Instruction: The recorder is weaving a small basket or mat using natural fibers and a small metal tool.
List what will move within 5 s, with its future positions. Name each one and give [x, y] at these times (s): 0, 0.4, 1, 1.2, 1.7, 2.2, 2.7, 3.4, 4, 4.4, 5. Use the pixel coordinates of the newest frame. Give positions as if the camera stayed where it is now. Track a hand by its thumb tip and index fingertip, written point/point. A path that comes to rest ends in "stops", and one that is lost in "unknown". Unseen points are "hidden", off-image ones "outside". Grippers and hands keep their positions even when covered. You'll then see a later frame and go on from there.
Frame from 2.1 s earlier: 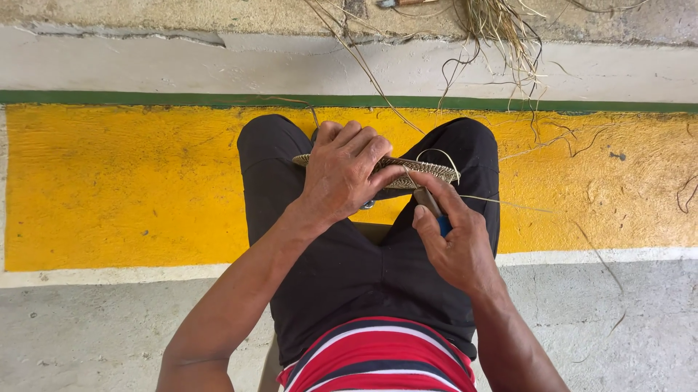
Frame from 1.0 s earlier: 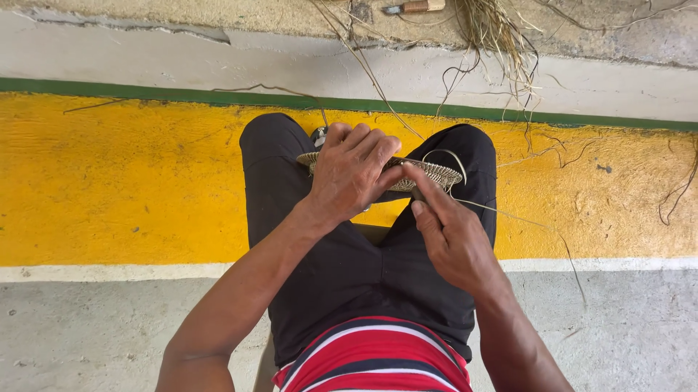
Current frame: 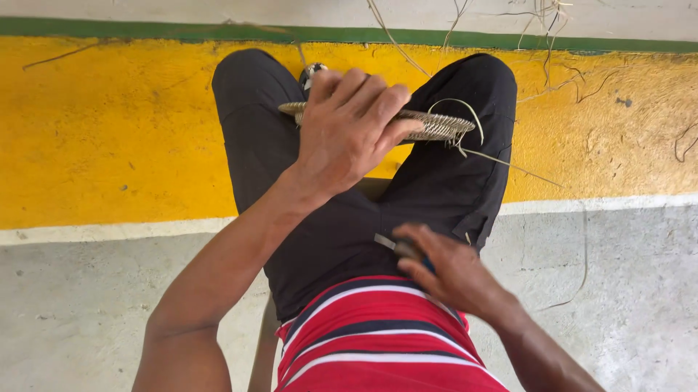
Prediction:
round woven mat: [376, 121] [376, 144] [368, 139] [364, 138] [373, 128] [369, 126] [371, 125] [388, 123] [390, 119] [378, 121] [376, 121]
blue-handled awl: [409, 253] [406, 268] stops
long pale fiber strand: [485, 157] [431, 192] [427, 176] [423, 172] [464, 67] [441, 99] [443, 103] [492, 163] [450, 48] [486, 163] [471, 163]
left hand: [418, 124]/[404, 98] [384, 176]/[378, 161] [382, 178]/[374, 165] [377, 161]/[382, 146] [404, 131]/[412, 116] [397, 106]/[424, 96] [396, 107]/[433, 92] [402, 120]/[435, 109] [406, 108]/[411, 97] [391, 101]/[425, 86] [394, 101]/[429, 87]
right hand: [403, 263]/[402, 228] [424, 190]/[432, 173] [396, 172]/[415, 162] [407, 157]/[409, 138] [458, 84]/[457, 107] [435, 128]/[445, 114] [437, 122]/[451, 112] [433, 89]/[427, 83] [440, 71]/[434, 93] [441, 127]/[434, 112] [435, 110]/[444, 97]

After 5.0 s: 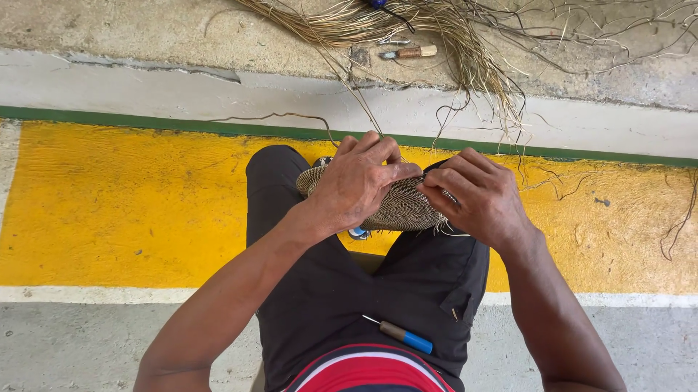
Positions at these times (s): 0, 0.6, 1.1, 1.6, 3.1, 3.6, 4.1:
round woven mat: [376, 198] [392, 200] [394, 201] [387, 198] [402, 199] [395, 198] [396, 194]
long pale fiber strand: [455, 234] [480, 235] [471, 234] [483, 233] [479, 232] [467, 275] [463, 273]
left hand: [391, 184]/[418, 174] [398, 192]/[427, 182] [402, 182]/[403, 177] [394, 185]/[410, 173] [407, 186]/[406, 177] [405, 194]/[401, 186] [410, 184]/[410, 174]
right hand: [423, 191]/[430, 182] [418, 179]/[411, 167] [413, 166]/[411, 174] [424, 191]/[415, 183] [414, 174]/[407, 171] [474, 109]/[470, 107] [412, 175]/[418, 177]

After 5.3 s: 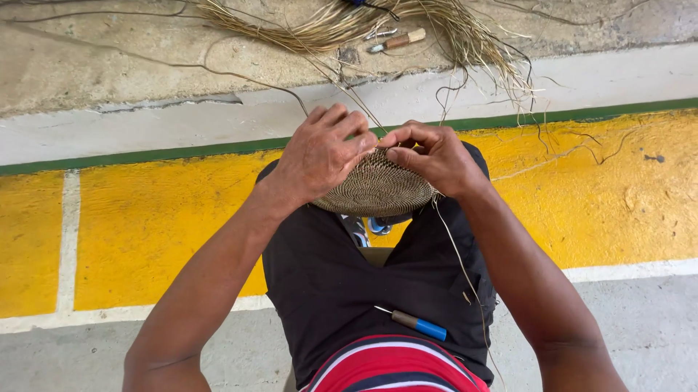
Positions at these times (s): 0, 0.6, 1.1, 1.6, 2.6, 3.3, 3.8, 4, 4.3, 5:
round woven mat: [369, 183] [363, 180] [362, 173] [363, 195] [335, 174] [338, 191] [333, 179] stops
wooden-handled knife: [397, 41] [397, 41] [397, 41] [397, 41] hidden [421, 168] [440, 148] [504, 147] [415, 158] [459, 239]
long pale fiber strand: [458, 256] [450, 262] [523, 215] [475, 103] [450, 119] [448, 136] [321, 242] [283, 81] [389, 154] [360, 156]
left hand: [371, 153]/[367, 146] [367, 159]/[364, 149] [312, 129]/[316, 127] [327, 139]/[330, 144] [409, 170]/[402, 153] [420, 152]/[410, 159] [391, 152]/[392, 155] [370, 138]/[376, 155] [383, 127]/[394, 148] [307, 72]/[315, 91]
right hand: [389, 157]/[383, 148] [445, 160]/[444, 145] [482, 129]/[475, 130] [409, 19]/[394, 14] unknown

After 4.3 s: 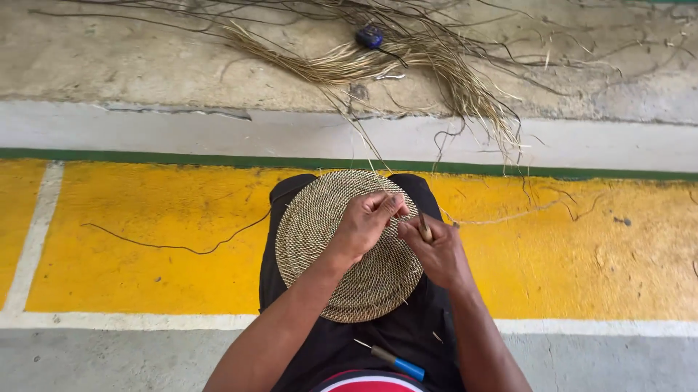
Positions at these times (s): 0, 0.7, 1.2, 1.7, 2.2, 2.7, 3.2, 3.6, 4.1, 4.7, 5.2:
wooden-handled knife: [424, 228] [454, 307] [447, 188] [453, 193] [458, 197] [408, 258] [412, 255] [450, 236] [452, 233] [426, 262] [413, 249]
long pale fiber strand: [397, 216] [366, 210] [349, 271] [367, 303] [397, 225] [419, 227] [424, 224] [404, 237] [395, 224] [379, 256] [338, 325]
left hand: [397, 193]/[403, 211] [326, 122]/[330, 140] [409, 199]/[402, 212] [393, 219]/[392, 230] [384, 240]/[388, 246] [389, 248]/[394, 263] [391, 252]/[396, 268] [387, 248]/[391, 264] [392, 249]/[393, 249] [394, 256]/[387, 247] [397, 254]/[397, 257]
right hand: [403, 232]/[406, 240] [429, 313]/[432, 323] [427, 194]/[420, 193] [421, 182]/[430, 201] [461, 200]/[445, 196] [408, 262]/[402, 247] [411, 261]/[410, 248] [435, 247]/[430, 228] [446, 204]/[435, 202] [426, 241]/[414, 234] [412, 249]/[408, 234]

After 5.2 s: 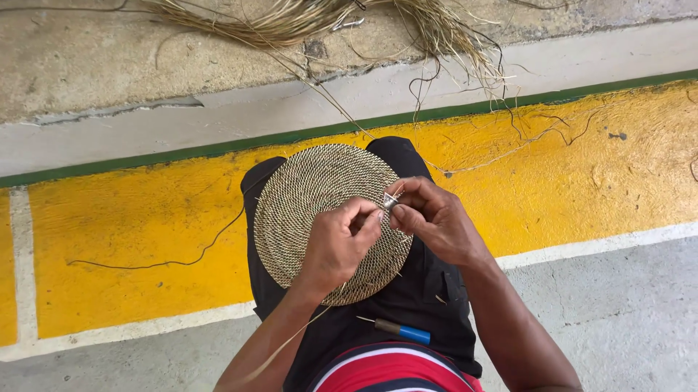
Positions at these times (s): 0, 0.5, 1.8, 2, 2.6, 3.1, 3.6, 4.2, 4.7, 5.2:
round woven mat: [334, 223] [334, 223] [334, 223] [334, 223] [334, 223] [334, 223] [334, 223] [334, 223] [334, 223] [348, 219]
wooden-handled knife: [398, 209] [397, 212] [407, 221] [422, 207] [422, 220] [381, 201] [412, 91] [378, 24] stops
long pale fiber strand: [333, 302] [306, 344] [339, 310] [342, 308] [336, 306] [308, 308] [319, 267] [345, 178] [261, 316] [499, 198]
left hand: [382, 217]/[382, 220] [377, 218]/[371, 218] [379, 230]/[384, 237] [381, 233]/[385, 244] [375, 236]/[379, 244] [369, 205]/[372, 211] [341, 199]/[347, 207] [335, 193]/[335, 192] [291, 146]/[284, 136] [299, 154]/[299, 156]
right hand: [398, 209]/[391, 193] [400, 210]/[396, 189] [410, 222]/[403, 203] [424, 214]/[419, 198] [430, 219]/[420, 206] [386, 200]/[380, 191] [395, 75]/[395, 77] [352, 95]/[360, 110] [434, 153]/[428, 161] [480, 201]/[482, 197]

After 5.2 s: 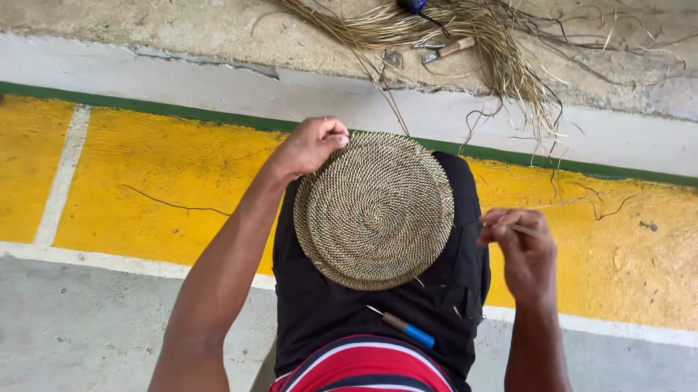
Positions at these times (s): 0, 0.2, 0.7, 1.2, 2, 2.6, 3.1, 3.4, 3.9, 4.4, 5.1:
round woven mat: [374, 212] [378, 160] [393, 199] [407, 207] [405, 211] [400, 197] [393, 208] [397, 207] [398, 208] [397, 210] [380, 260]
blue-handled awl: [405, 328] [405, 328] [408, 345] [468, 233] [430, 296] [406, 336] [419, 355] stops
long pale fiber strand: [523, 229] [487, 287] [451, 378] [459, 215] [289, 132] [446, 248] [473, 229] [481, 233] [481, 241] [505, 226] [446, 357]
left hand: [349, 140]/[347, 143] [376, 94]/[369, 102] [439, 160]/[432, 167] [438, 175]/[432, 175] [435, 193]/[431, 188] [437, 159]/[426, 160] [435, 168]/[444, 160] [436, 169]/[445, 156] [442, 178]/[440, 174] [442, 172]/[433, 171] [401, 297]/[404, 275]
right hand: [504, 227]/[507, 224] [461, 280]/[463, 275] [403, 342]/[403, 342] [470, 240]/[473, 237] [454, 234]/[464, 227] [422, 333]/[424, 335] [443, 202]/[458, 202] [446, 196]/[459, 192] [445, 195]/[458, 191] [554, 243]/[559, 239] [423, 301]/[424, 282]

